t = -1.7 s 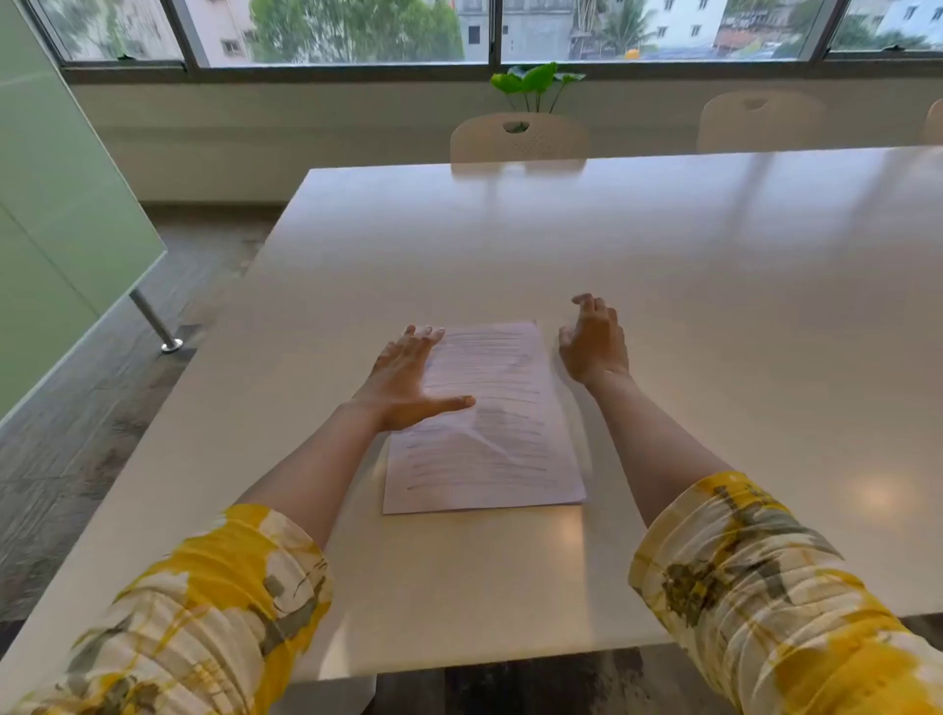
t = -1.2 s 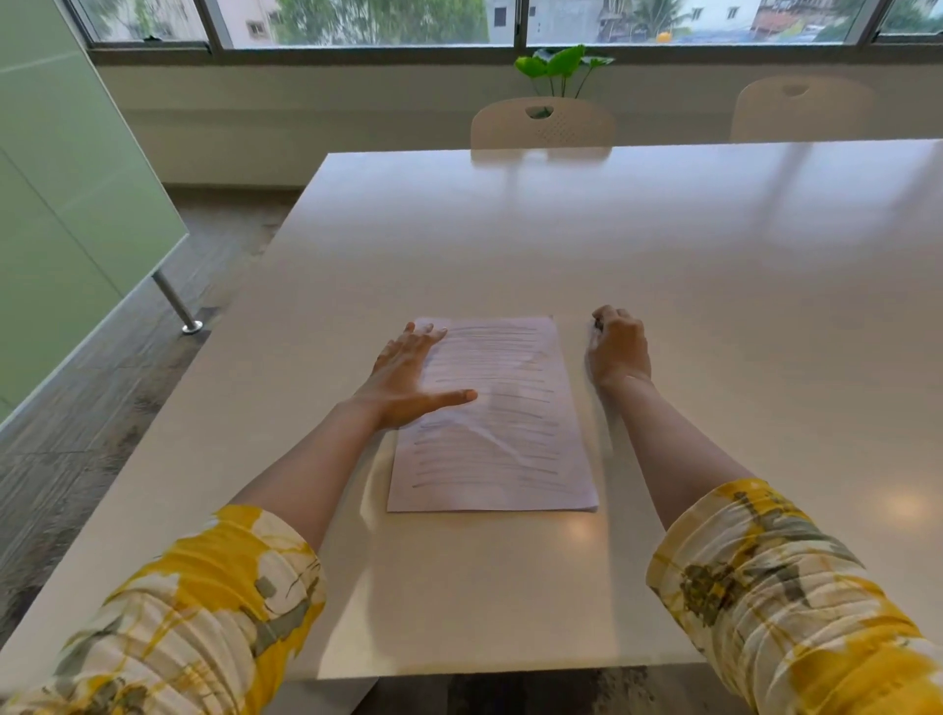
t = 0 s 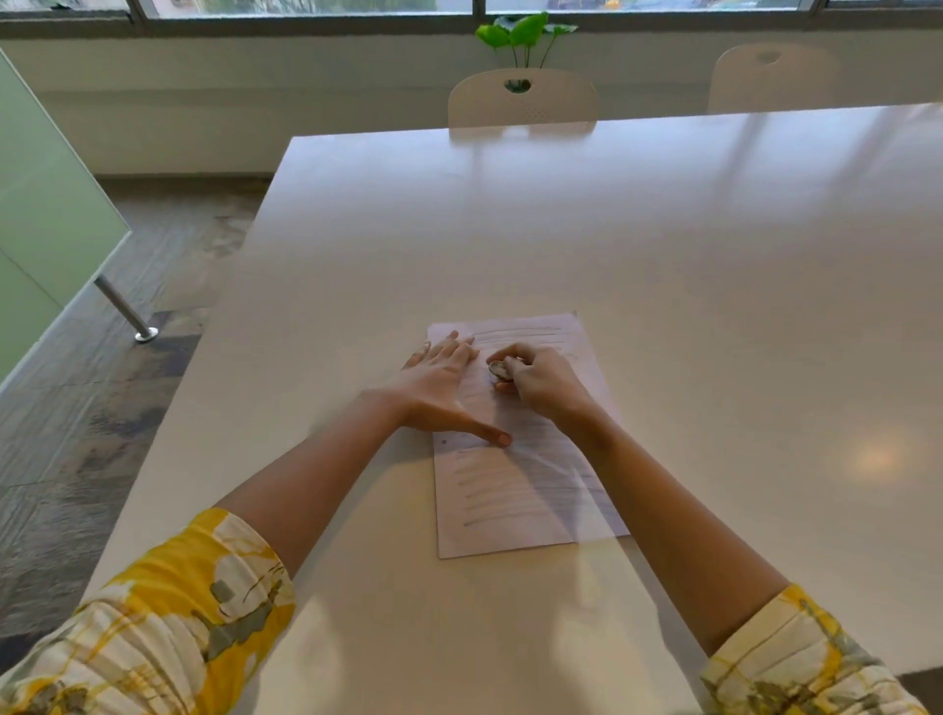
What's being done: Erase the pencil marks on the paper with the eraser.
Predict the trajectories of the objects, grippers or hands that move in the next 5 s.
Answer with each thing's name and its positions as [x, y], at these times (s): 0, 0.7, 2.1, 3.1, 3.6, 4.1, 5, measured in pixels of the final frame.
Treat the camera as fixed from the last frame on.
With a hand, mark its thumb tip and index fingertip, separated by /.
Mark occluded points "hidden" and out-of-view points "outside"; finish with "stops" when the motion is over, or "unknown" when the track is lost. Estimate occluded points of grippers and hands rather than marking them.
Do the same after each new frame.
small white eraser: [501, 370] [494, 384] [538, 341] [486, 377] [479, 383] [497, 347] [504, 352]
left hand: [506, 439]/[474, 344] [506, 449]/[474, 335] [505, 451]/[475, 337] [505, 450]/[477, 334] [504, 451]/[475, 334] [506, 452]/[473, 336] [476, 446]/[450, 335]
right hand: [504, 356]/[489, 359] [492, 384]/[488, 377] [537, 341]/[532, 340] [485, 379]/[482, 375] [484, 373]/[482, 370] [495, 349]/[493, 345] [501, 353]/[499, 352]

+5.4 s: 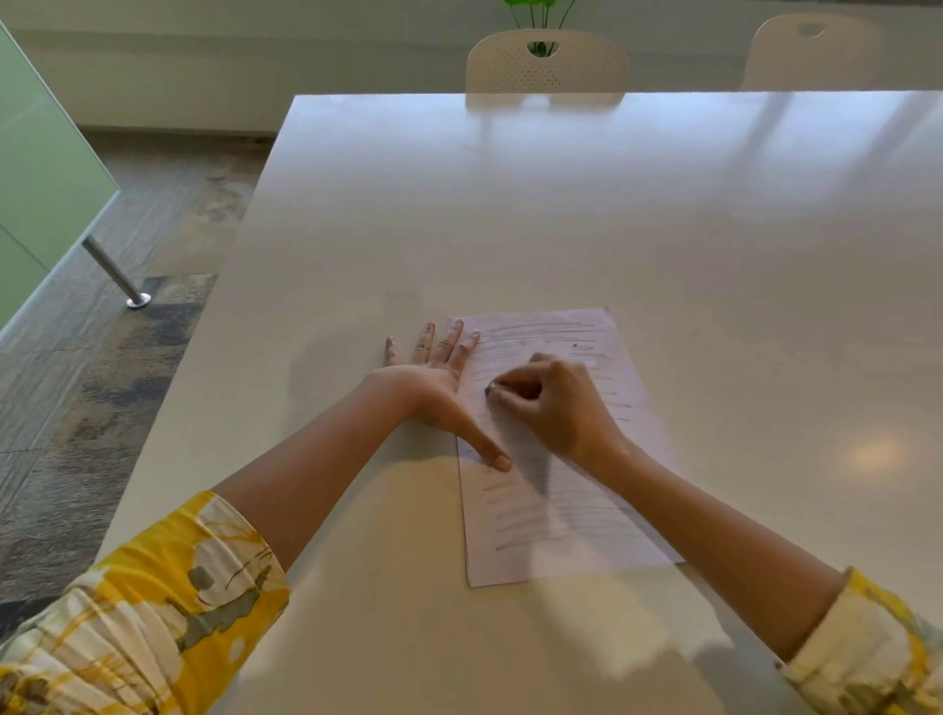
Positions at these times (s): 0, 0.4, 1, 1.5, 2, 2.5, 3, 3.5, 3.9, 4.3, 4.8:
small white eraser: [495, 389] [495, 415] [512, 350] [494, 357] [490, 363] [481, 355] [480, 356] [475, 361] [473, 363] [516, 397] [527, 389]
right hand: [496, 379]/[496, 368] [494, 409]/[491, 398] [513, 348]/[510, 341] [494, 356]/[493, 345] [491, 360]/[490, 349] [480, 357]/[479, 343] [476, 360]/[474, 348] [470, 361]/[468, 353] [468, 364]/[465, 359] [516, 400]/[514, 391] [541, 380]/[539, 385]

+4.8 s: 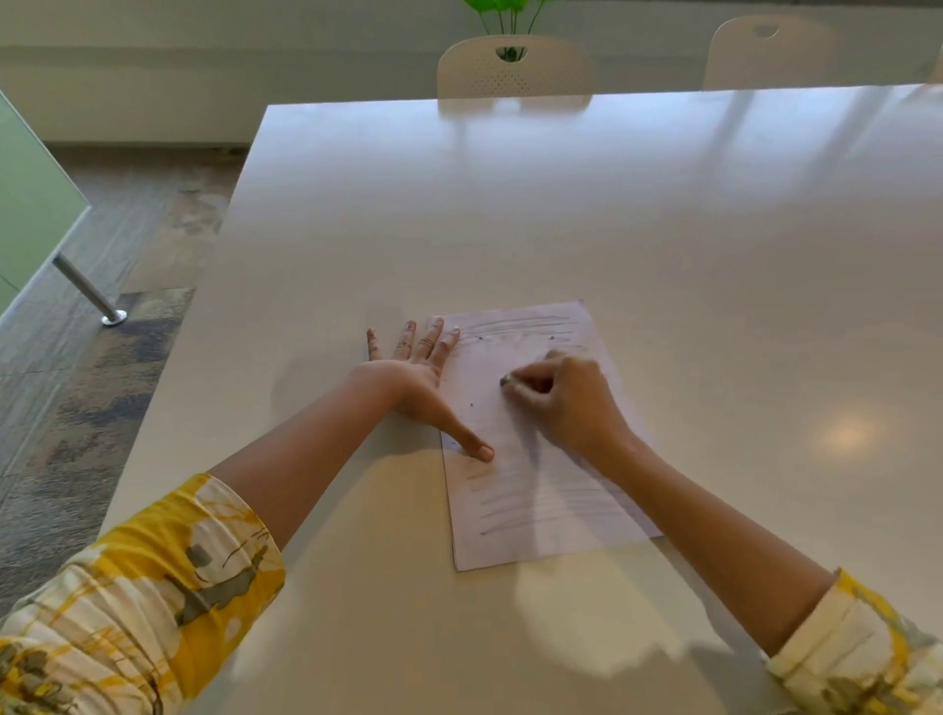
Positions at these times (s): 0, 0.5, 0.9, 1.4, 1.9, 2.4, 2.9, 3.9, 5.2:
small white eraser: [508, 380] [547, 362] [549, 368] [534, 388] [547, 348] [538, 351] [522, 380] [535, 413] [558, 345]
left hand: [491, 452]/[451, 329] [490, 452]/[452, 328] [563, 433]/[513, 322] [563, 448]/[513, 328] [564, 452]/[513, 330] [565, 452]/[515, 330] [567, 449]/[515, 329] [564, 451]/[514, 332] [575, 457]/[542, 331]
right hand: [521, 372]/[519, 377] [550, 363]/[546, 367] [549, 371]/[548, 385] [540, 381]/[537, 373] [546, 350]/[547, 346] [536, 361]/[535, 352] [522, 384]/[521, 373] [535, 419]/[532, 410] [553, 349]/[556, 343]

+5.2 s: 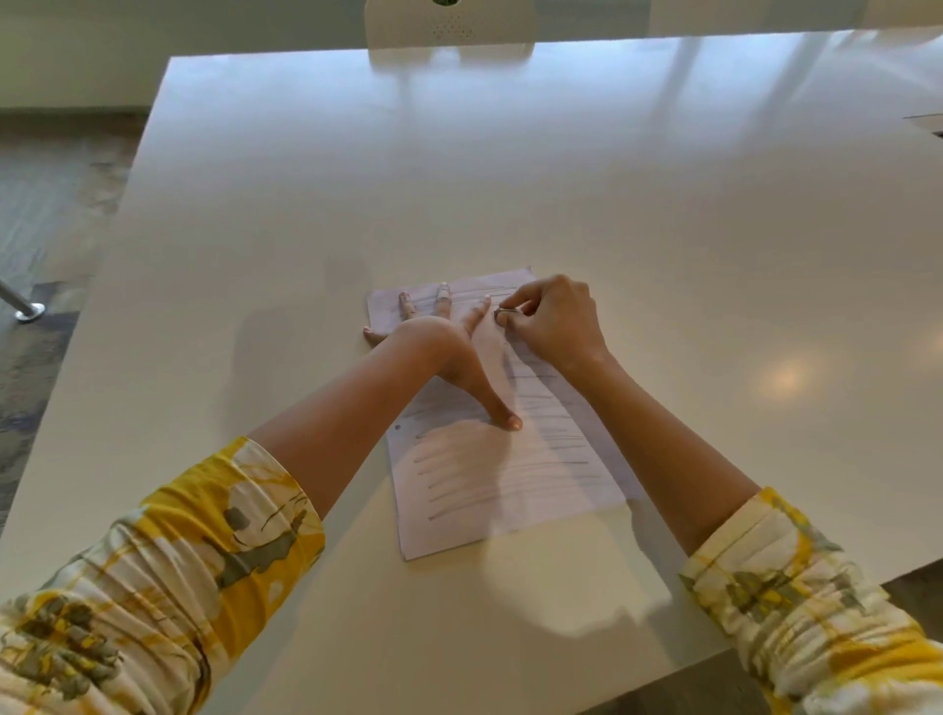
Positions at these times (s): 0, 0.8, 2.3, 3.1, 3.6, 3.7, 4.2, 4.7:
small white eraser: [501, 311] [497, 364] [522, 311] [533, 355] [542, 356] [535, 320] [531, 324] [529, 338]
left hand: [521, 426]/[485, 297] [522, 425]/[484, 297] [527, 428]/[484, 299] [571, 416]/[522, 302] [574, 417]/[525, 298] [575, 418]/[524, 297] [575, 417]/[517, 296] [579, 415]/[516, 294]
right hand: [497, 316]/[500, 309] [498, 370]/[497, 361] [516, 314]/[520, 309] [530, 356]/[529, 349] [537, 350]/[536, 343] [532, 322]/[530, 316] [531, 323]/[528, 318] [528, 337]/[525, 331]

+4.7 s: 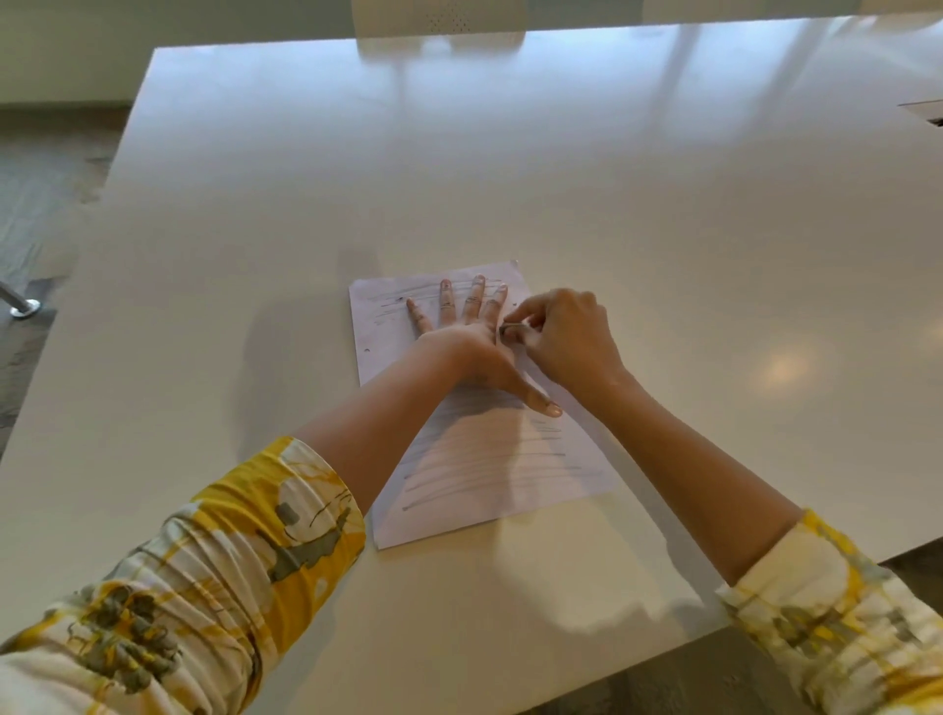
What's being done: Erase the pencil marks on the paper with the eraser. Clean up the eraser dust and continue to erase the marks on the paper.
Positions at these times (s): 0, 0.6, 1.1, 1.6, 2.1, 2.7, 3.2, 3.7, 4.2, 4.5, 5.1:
small white eraser: [508, 329] [524, 332] [534, 336] [536, 335] [548, 352] [547, 326] [541, 338] [539, 382] [533, 431] stops
left hand: [556, 406]/[497, 285] [555, 404]/[498, 287] [558, 405]/[498, 287] [556, 408]/[498, 288] [557, 408]/[498, 286] [552, 333]/[540, 311] [532, 317]/[535, 315] [496, 275]/[509, 310] [575, 373]/[577, 355] [543, 367]/[510, 307] [566, 330]/[520, 287]
right hand: [507, 328]/[504, 322] [519, 333]/[519, 326] [533, 337]/[529, 332] [533, 335]/[531, 333] [549, 349]/[551, 348] [557, 319]/[545, 340] [549, 331]/[532, 340] [548, 372]/[541, 397] [543, 407]/[531, 413] [544, 409]/[530, 420] [550, 402]/[530, 422]

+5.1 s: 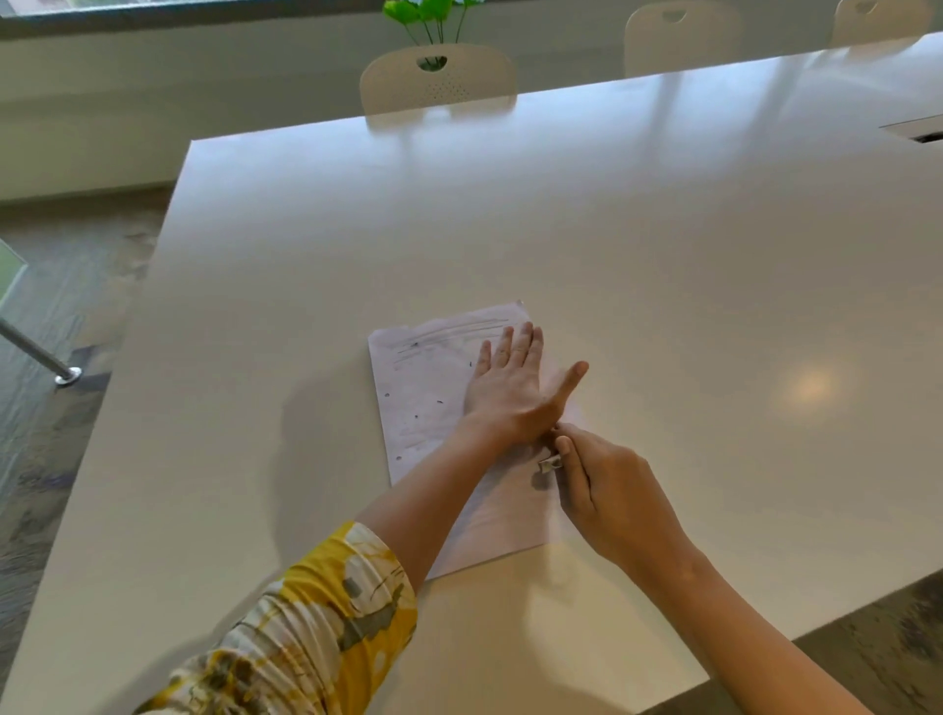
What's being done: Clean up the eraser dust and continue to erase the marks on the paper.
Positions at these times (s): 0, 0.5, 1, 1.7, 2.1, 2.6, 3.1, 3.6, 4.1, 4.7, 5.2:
small white eraser: [550, 463] [549, 464] [548, 464] [549, 467] [548, 466] [549, 465] [540, 428] [495, 438] [500, 407] [489, 435] [471, 485]
left hand: [573, 365]/[527, 328] [449, 366]/[382, 341] [516, 403]/[487, 358] [449, 365]/[378, 327] [493, 381]/[448, 339] [422, 382]/[369, 332] [497, 537]/[478, 390] [499, 547]/[475, 385] stops
right hand: [562, 435]/[545, 456] [566, 436]/[553, 451] [564, 441]/[546, 441] [566, 442]/[545, 445] [566, 437]/[544, 449] [568, 436]/[547, 452] [548, 421]/[552, 438] [498, 432]/[497, 428] [502, 408]/[501, 405] [494, 440]/[487, 439] [476, 493]/[470, 495]

